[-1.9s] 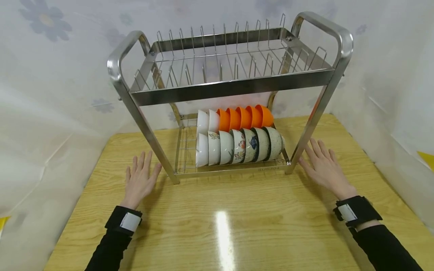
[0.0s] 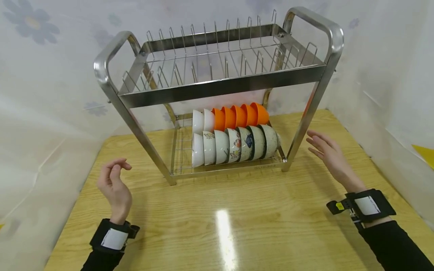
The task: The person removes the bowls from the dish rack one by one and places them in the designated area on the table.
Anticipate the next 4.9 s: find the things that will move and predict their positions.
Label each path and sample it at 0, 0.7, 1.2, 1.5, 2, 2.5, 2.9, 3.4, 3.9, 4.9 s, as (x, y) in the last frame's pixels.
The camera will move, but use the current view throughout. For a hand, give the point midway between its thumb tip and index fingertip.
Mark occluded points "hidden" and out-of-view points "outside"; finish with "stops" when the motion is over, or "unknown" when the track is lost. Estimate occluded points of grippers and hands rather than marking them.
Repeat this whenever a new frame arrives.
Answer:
white ceramic bowl: (197, 150) (197, 150) (197, 150) (197, 150) (198, 149) (196, 148) (193, 148) (189, 147) (187, 151) (204, 189)
left hand: (123, 162) (171, 161) (192, 150) (198, 149) (200, 152) (195, 150) (190, 150) (184, 151) (180, 164) (189, 206)
right hand: (312, 134) (321, 138) (307, 153) (290, 160) (283, 161) (283, 162) (283, 162) (282, 162) (283, 163) (244, 181)

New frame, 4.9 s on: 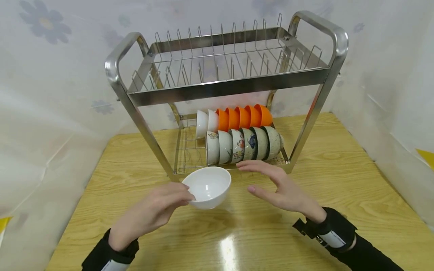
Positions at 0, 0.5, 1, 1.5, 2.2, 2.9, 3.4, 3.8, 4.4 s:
white ceramic bowl: (207, 187) (222, 193) (226, 194) (228, 192) (257, 186) (319, 175) (306, 145) (299, 138) (299, 138)
left hand: (192, 203) (208, 207) (209, 209) (217, 209) (207, 187) (207, 188) (205, 187) (205, 186) (202, 175)
right hand: (247, 180) (235, 205) (240, 214) (241, 214) (277, 215) (328, 182) (308, 155) (303, 153) (299, 150)

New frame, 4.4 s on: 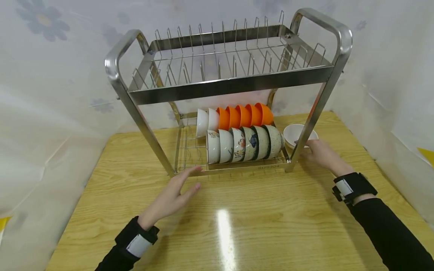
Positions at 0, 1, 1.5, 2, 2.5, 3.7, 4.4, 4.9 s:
white ceramic bowl: (203, 122) (203, 122) (203, 122) (203, 120) (202, 121) (196, 121) (193, 121) (191, 121)
left hand: (203, 175) (194, 127) (202, 122) (203, 124) (200, 125) (193, 124) (188, 125) (188, 129)
right hand: (299, 149) (301, 146) (304, 145) (303, 146) (304, 147) (303, 147) (304, 148) (311, 147)

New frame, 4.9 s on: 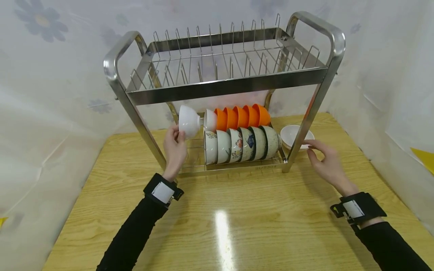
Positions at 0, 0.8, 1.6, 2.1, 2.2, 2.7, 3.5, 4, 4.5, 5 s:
white ceramic bowl: (189, 121) (204, 130) (241, 165) (244, 167) (245, 167) (248, 168) (263, 162) (302, 155) (333, 136) (326, 131)
left hand: (186, 130) (198, 146) (230, 179) (234, 181) (234, 181) (238, 183) (232, 168) (227, 163) (225, 162) (219, 155)
right hand: (308, 147) (300, 153) (265, 171) (263, 181) (263, 183) (265, 186) (277, 186) (312, 181) (338, 161) (326, 149)

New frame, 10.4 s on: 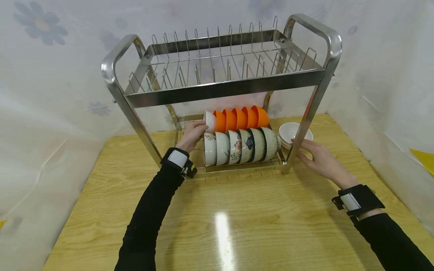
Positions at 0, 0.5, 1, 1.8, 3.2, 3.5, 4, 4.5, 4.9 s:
white ceramic bowl: (210, 121) (210, 122) (206, 122) (199, 113) (210, 114) (213, 118) (220, 124) (228, 129) (234, 134)
left hand: (210, 124) (212, 126) (204, 123) (196, 114) (203, 122) (207, 129) (214, 136) (221, 144) (226, 149)
right hand: (296, 150) (296, 151) (297, 151) (301, 151) (313, 149) (313, 149) (302, 150) (282, 146) (274, 145)

